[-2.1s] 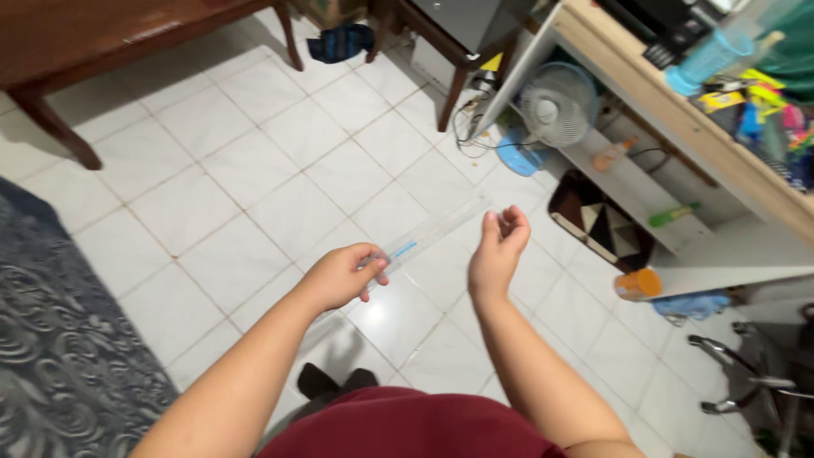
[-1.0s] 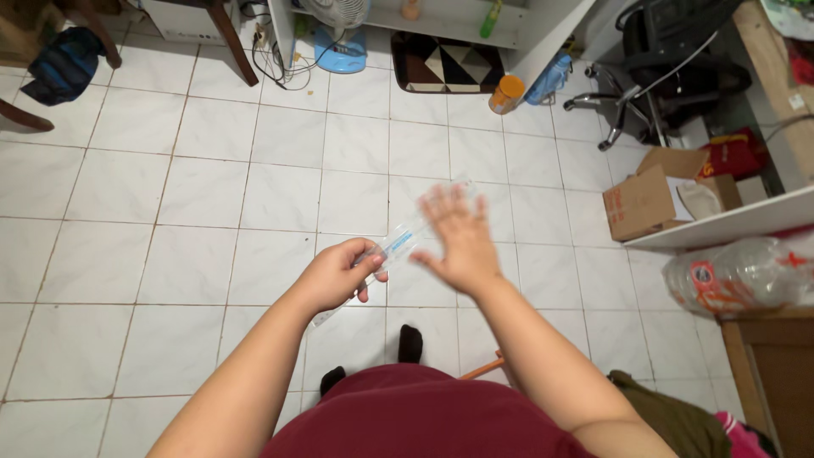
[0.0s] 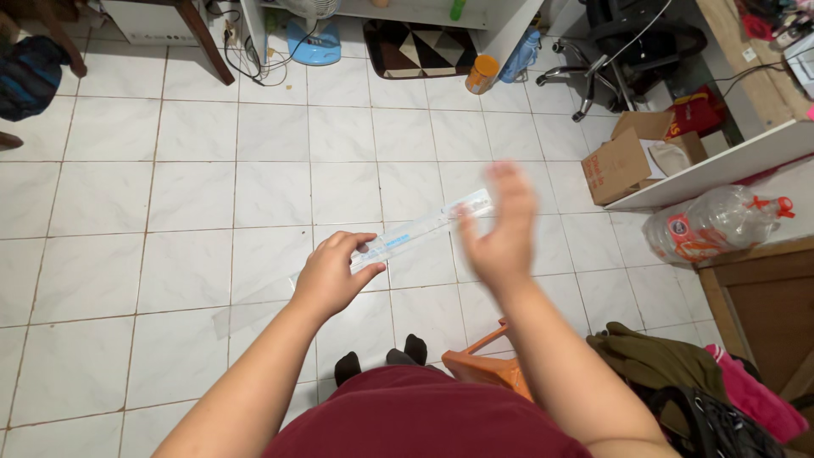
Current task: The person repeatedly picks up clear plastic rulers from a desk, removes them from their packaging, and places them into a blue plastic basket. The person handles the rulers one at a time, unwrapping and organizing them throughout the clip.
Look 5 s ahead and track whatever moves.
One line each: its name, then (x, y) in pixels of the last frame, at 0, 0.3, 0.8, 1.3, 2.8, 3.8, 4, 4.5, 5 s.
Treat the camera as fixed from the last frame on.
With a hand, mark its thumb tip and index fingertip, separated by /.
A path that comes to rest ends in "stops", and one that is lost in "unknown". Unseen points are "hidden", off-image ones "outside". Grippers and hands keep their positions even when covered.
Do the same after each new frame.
clear plastic ruler with blue label: (392, 243) (385, 245) (363, 250) (214, 282) outside outside outside outside outside
left hand: (383, 268)/(372, 240) (380, 263)/(371, 233) (363, 270)/(352, 238) (229, 305)/(205, 274) outside (252, 55)/(261, 30) (272, 34)/(286, 5) outside outside
right hand: (462, 209)/(492, 172) (378, 290)/(378, 235) (368, 290)/(364, 237) (289, 233)/(296, 164) outside outside outside outside outside

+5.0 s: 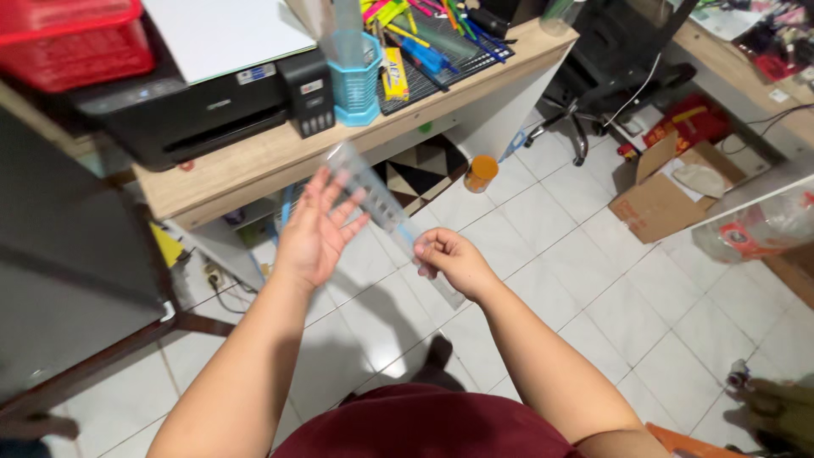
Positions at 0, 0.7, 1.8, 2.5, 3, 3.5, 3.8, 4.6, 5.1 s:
clear plastic ruler with blue label: (397, 226) (594, 82) outside outside outside stops
left hand: (310, 191)/(326, 171) (498, 134)/(495, 136) (393, 52)/(355, 37) (405, 47)/(350, 45) (401, 55)/(361, 57) (404, 59)/(363, 63) (405, 72)/(367, 77) (450, 77)/(430, 78) (464, 59)/(448, 63)
right hand: (420, 249)/(417, 249) (572, 96)/(565, 98) outside (380, 12)/(387, 8) (377, 22)/(377, 16) (388, 20)/(381, 4) (408, 6)/outside (499, 22)/(498, 17) (487, 44)/(483, 36)

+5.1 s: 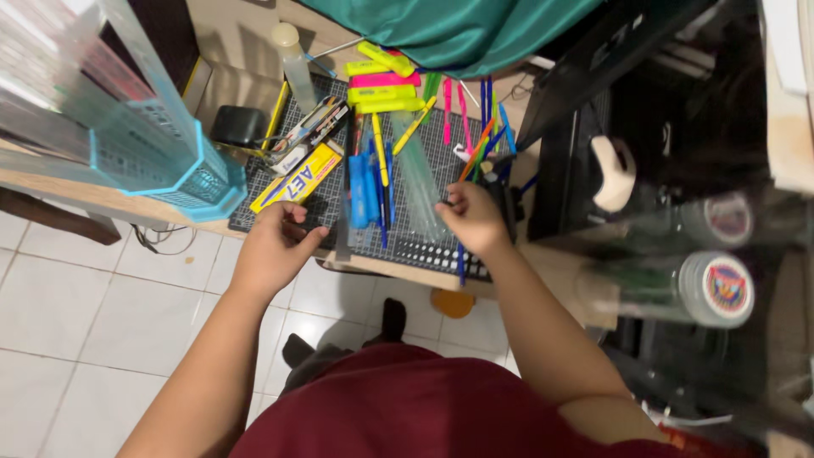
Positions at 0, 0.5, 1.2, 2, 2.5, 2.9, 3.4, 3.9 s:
clear greenish ruler in plastic sleeve: (418, 172) (424, 157) (458, 182) (388, 164) (437, 167) (435, 173) (433, 176) (427, 188)
left hand: (323, 231)/(300, 219) (373, 207)/(348, 195) (383, 206)/(364, 204) (407, 191)/(408, 194) (434, 196)/(422, 195) (429, 202)/(423, 198) (432, 212)/(421, 195) (440, 167)/(450, 165)
right hand: (437, 209)/(449, 191) (423, 181)/(441, 153) (458, 163)/(456, 154) (422, 200)/(417, 182) (438, 190)/(439, 185) (435, 196)/(438, 189) (433, 200)/(435, 196) (431, 210)/(427, 203)

